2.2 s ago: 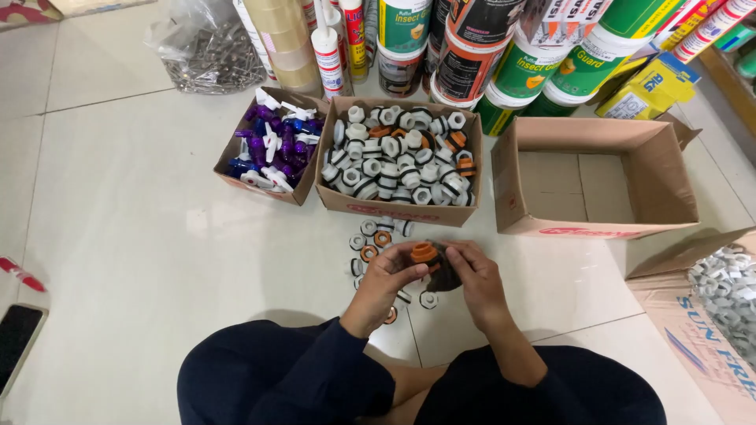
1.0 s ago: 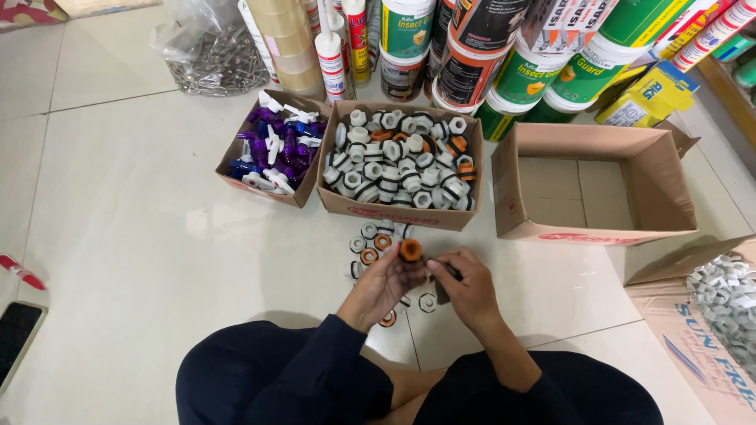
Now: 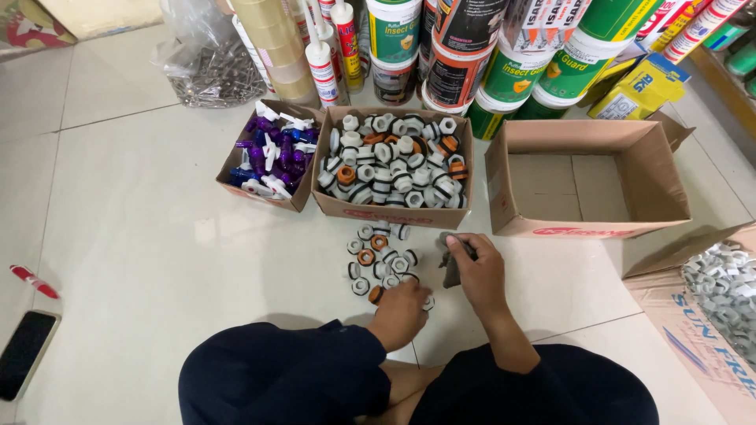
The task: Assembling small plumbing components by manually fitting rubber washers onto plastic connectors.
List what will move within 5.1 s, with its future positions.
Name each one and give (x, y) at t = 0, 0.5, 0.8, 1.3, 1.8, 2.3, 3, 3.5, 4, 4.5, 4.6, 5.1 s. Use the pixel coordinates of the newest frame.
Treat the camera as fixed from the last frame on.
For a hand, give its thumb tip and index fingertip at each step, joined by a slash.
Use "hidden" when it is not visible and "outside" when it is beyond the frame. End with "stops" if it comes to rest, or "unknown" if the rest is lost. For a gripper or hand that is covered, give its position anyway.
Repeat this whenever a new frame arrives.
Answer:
dark grey cloth: (454, 262) (455, 260) (400, 262) (419, 255) (437, 273) (441, 293) (446, 276) (455, 268) (456, 268) (398, 262) (402, 264) (421, 281)
white connector with black washer: (428, 302) (421, 279) (387, 267) (404, 255) (410, 264) (415, 268) (355, 149) hidden hidden hidden hidden hidden
white connector with black washer: (401, 299) (401, 299) (401, 299) (401, 299) (401, 299) (401, 299) (401, 299) (408, 293) (415, 287) (390, 263) (391, 262) (394, 253)
left hand: (422, 311)/(426, 295) (435, 286)/(421, 266) (404, 279)/(406, 255) (413, 268)/(405, 246) (420, 283)/(414, 248) (427, 283)/(420, 254) (368, 147)/(356, 135) (408, 300)/(415, 295) (418, 284)/(414, 279) (387, 252)/(392, 265) (387, 249)/(394, 260) (413, 260)/(394, 243)
right hand: (451, 236)/(447, 240) (468, 231)/(456, 237) (405, 278)/(393, 255) (413, 269)/(414, 238) (451, 247)/(441, 251) (425, 260)/(434, 275) (446, 236)/(444, 256) (463, 232)/(466, 252) (465, 232)/(461, 249) (399, 281)/(393, 255) (406, 278)/(398, 262) (418, 265)/(410, 259)

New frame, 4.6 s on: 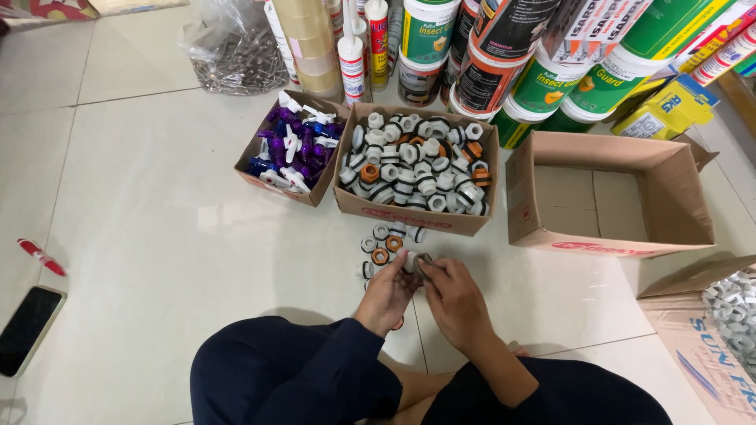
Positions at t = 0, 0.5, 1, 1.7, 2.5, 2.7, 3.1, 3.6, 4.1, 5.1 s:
dark grey cloth: (423, 267) (442, 285) (435, 273) (468, 291) (535, 252) (522, 254) (488, 260) (438, 274) (447, 285) (456, 272)
white connector with black washer: (412, 263) (416, 254) (431, 250) (426, 243) hidden hidden hidden hidden hidden hidden
orange connector with black washer: (400, 318) (400, 318) (400, 318) (400, 318) (419, 299) (423, 295) (433, 285) (421, 263) (439, 275) (437, 269)
left hand: (406, 249)/(412, 261) (434, 263)/(414, 244) (432, 256)/(424, 240) (427, 244)/(431, 241) (432, 296)/(416, 290) (396, 320)/(391, 302) (442, 302)/(423, 276) (430, 274)/(417, 254) (449, 289)/(442, 258) (447, 287)/(438, 253)
right hand: (426, 281)/(419, 264) (441, 268)/(432, 262) (451, 262)/(437, 246) (464, 249)/(463, 258) (566, 235)/(552, 230) (546, 237)/(532, 225) (512, 238)/(500, 227) (441, 274)/(427, 261) (461, 258)/(443, 248) (475, 259)/(458, 247)

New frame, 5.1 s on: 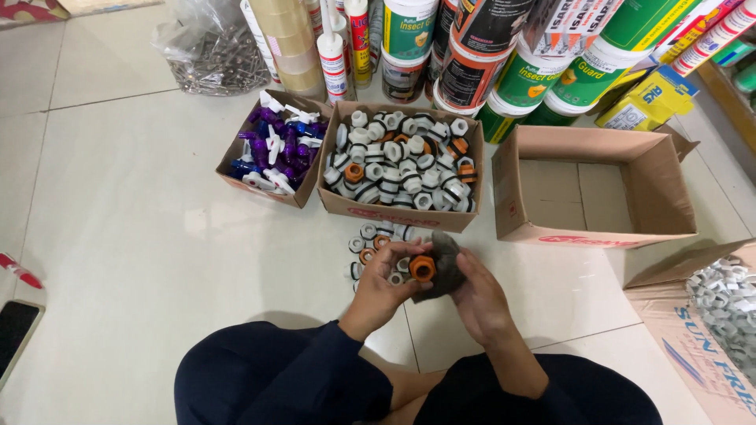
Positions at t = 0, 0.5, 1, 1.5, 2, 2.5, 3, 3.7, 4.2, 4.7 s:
dark grey cloth: (442, 269) (465, 278) (498, 259) (497, 260) (417, 267) (428, 291) (450, 285) (441, 299) (483, 268) (498, 257)
orange connector with black washer: (422, 268) (423, 243) (470, 153) stops
white connector with black washer: (396, 282) (396, 282) (396, 282) (392, 280) (414, 275) (422, 264) (427, 268) (430, 279) (451, 239) (420, 202)
left hand: (433, 285)/(422, 251) (433, 249)/(421, 240) (438, 169)/(427, 153) (406, 298)/(418, 289) (429, 278)/(418, 278) (432, 273)/(422, 233) (423, 271)/(421, 254) (435, 285)/(435, 271) (452, 235)/(442, 230) (439, 205)/(430, 201)
right hand: (461, 256)/(443, 244) (466, 238)/(451, 254) (522, 223)/(507, 231) (520, 224)/(506, 230) (428, 269)/(418, 253) (435, 262)/(424, 261) (446, 256)/(449, 268) (444, 257)/(426, 254) (508, 236)/(485, 248) (525, 226)/(500, 235)

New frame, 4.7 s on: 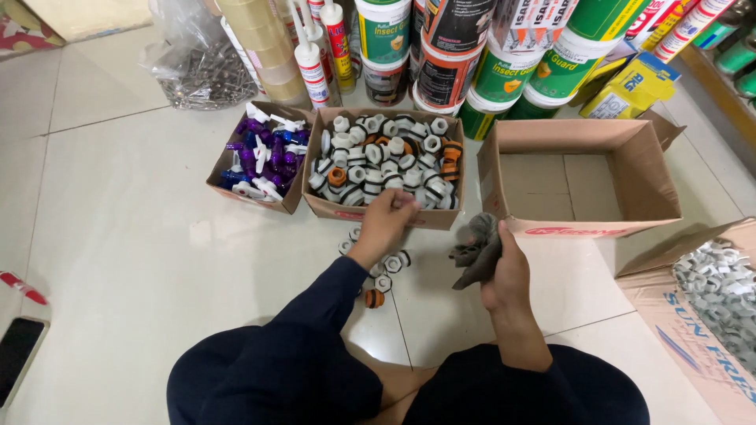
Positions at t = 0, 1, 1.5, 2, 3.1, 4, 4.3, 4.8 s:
dark grey cloth: (477, 250) (390, 276) (422, 296) (437, 278) (424, 296) (451, 257) stops
orange connector with black washer: (373, 299) (399, 282) (413, 273) (415, 264) (419, 271) (411, 147) stops
left hand: (420, 203)/(412, 200) (406, 282)/(393, 284) (411, 281)/(405, 254) (417, 276)/(410, 252) (414, 283)/(410, 255) (406, 154)/(401, 170) (411, 274)/(392, 272) (406, 293)/(397, 286)
right hand: (502, 218)/(479, 229) (400, 266)/(386, 257) (425, 254)/(414, 263) (444, 236)/(435, 246) (430, 247)/(409, 259) (471, 223)/(454, 234) (470, 223)/(454, 236) (464, 228)/(451, 243)

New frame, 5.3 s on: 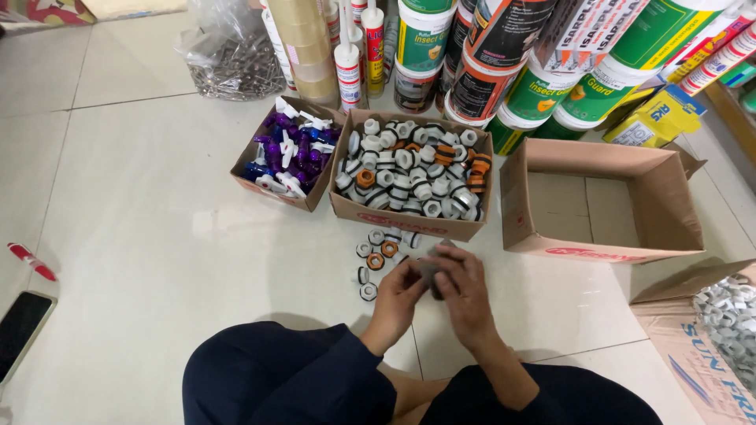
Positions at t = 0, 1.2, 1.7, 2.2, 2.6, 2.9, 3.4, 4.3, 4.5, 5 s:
dark grey cloth: (432, 272) (445, 264) (437, 276) (478, 269) (497, 263) (487, 266) (440, 274) (450, 285) (455, 276) (446, 275)
white connector with black washer: (423, 274) (426, 260) (424, 279) (455, 189) (462, 200) stops
white connector with black washer: (369, 292) (369, 292) (369, 292) hidden hidden hidden (418, 277) (426, 279) (418, 263) (432, 272)
left hand: (440, 276)/(438, 277) (414, 260)/(417, 268) (421, 270)/(427, 280) (463, 193)/(449, 177) (422, 223)/(414, 220) (377, 292)/(360, 278) (425, 282)/(418, 272) (430, 290)/(428, 260) (415, 266)/(418, 260) (426, 271)/(433, 273)
right hand: (439, 272)/(427, 257) (443, 267)/(446, 242) (418, 283)/(431, 265) (497, 243)/(485, 248) (519, 237)/(507, 238) (509, 241)/(500, 242) (454, 258)/(443, 252) (433, 272)/(442, 281) (475, 250)/(452, 254) (463, 257)/(445, 248)

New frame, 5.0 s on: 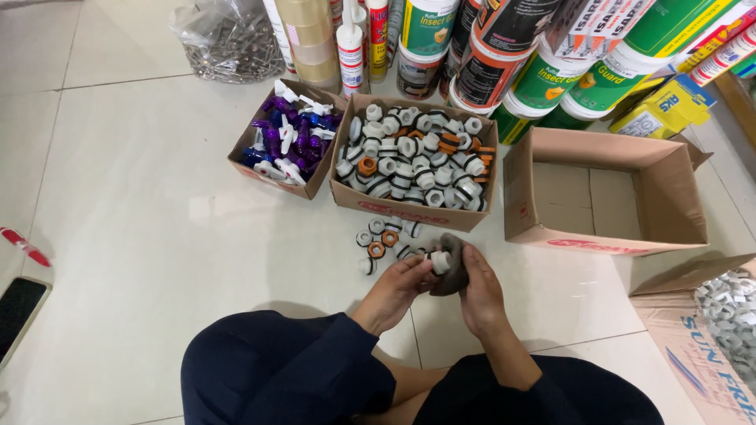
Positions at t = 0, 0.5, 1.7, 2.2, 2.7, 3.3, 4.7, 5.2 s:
dark grey cloth: (451, 264) (451, 279) (465, 267) (460, 265) (449, 281) (437, 273) (500, 304) (499, 313)
white connector with black washer: (438, 262) (414, 231) hidden hidden hidden hidden hidden hidden
white connector with black washer: (369, 266) hidden (407, 266) (442, 267) (432, 265) (418, 259) hidden hidden
white connector with black washer: (414, 280) (414, 280) (414, 280) hidden hidden hidden (405, 279) (408, 306)
left hand: (431, 261)/(438, 263) (415, 232)/(409, 234) (414, 278)/(398, 262) (452, 281)/(449, 252) (447, 279)/(438, 247) (407, 247)/(430, 268) (398, 317)/(406, 289) (407, 310)/(415, 322)
right hand: (469, 247)/(451, 237) (459, 243)/(451, 249) (481, 240)/(460, 247) (472, 244)/(458, 242) (452, 248)/(448, 252) (429, 266)/(431, 263) (520, 280)/(510, 276) (523, 291)/(507, 281)

